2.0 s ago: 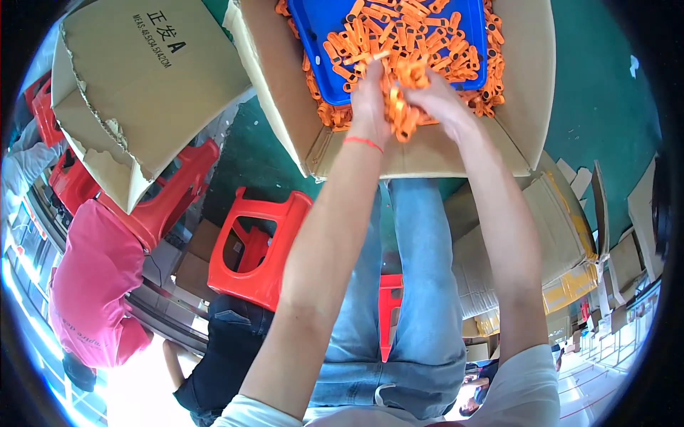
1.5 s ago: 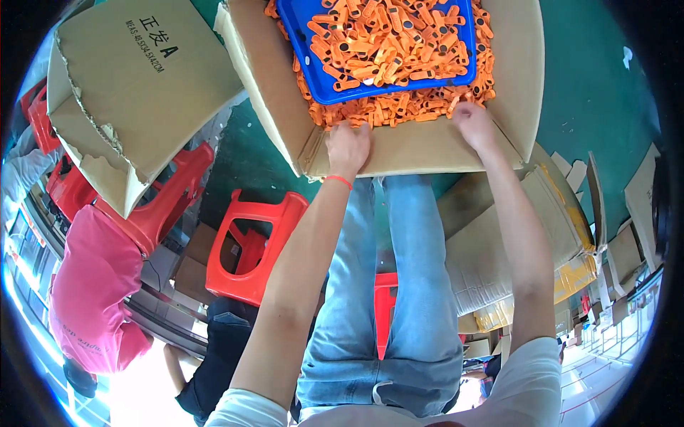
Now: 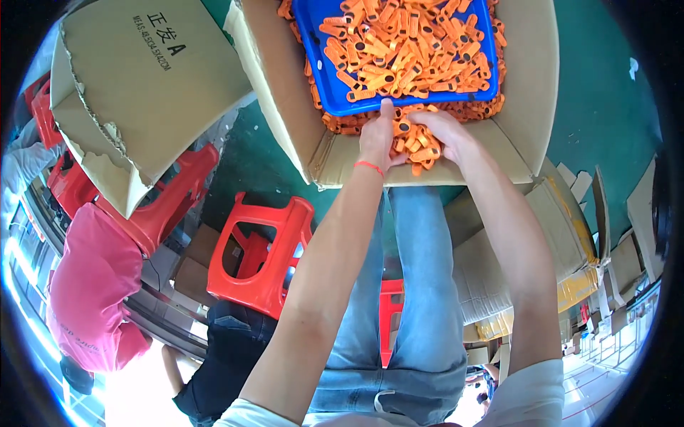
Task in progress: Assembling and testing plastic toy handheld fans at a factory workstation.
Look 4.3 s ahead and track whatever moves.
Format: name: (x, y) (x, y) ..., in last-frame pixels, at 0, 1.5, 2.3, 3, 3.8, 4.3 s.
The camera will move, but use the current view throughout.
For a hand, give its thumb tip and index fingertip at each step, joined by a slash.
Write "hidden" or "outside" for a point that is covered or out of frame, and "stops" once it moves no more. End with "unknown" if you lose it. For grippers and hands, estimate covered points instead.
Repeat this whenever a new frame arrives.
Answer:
blue plastic tray of orange parts: (398, 46) (398, 46) (393, 46) (451, 91) (344, 379) (330, 378)
left hand: (389, 99)/(388, 116) (406, 108)/(383, 107) (327, 57)/(303, 65) (319, 145)/(317, 154) (358, 405)/(369, 398) (339, 395)/(347, 390)
right hand: (406, 113)/(402, 112) (393, 128)/(403, 108) (473, 52)/(479, 47) (578, 108)/(570, 114) (322, 392)/(331, 385) (313, 395)/(313, 381)

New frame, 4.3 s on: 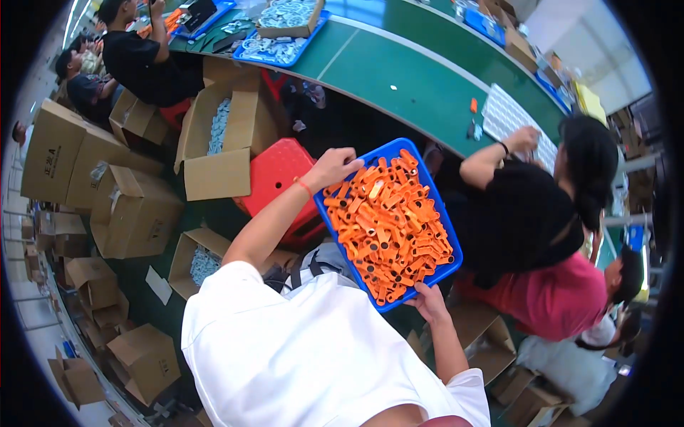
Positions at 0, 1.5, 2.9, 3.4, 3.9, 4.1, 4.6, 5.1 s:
blue plastic tray of orange parts: (389, 223) (441, 115) (442, 92) stops
orange handheld fan: hidden outside (343, 59) (337, 58) (299, 82) (320, 94) (341, 61) (342, 59)
left hand: (362, 161)/(350, 164) (352, 16)/(354, 25) (346, 69)/(345, 64) (342, 68)/(343, 62) (322, 81)/(327, 77) (331, 90)/(334, 85) (338, 69)/(340, 61) (346, 66)/(345, 62)
right hand: (415, 284)/(413, 269) (433, 147)/(423, 152) (365, 82)/(367, 75) (370, 96)/(370, 86) (478, 310)/(473, 309) (441, 291)/(438, 290) (357, 128)/(357, 125) (360, 81)/(363, 74)

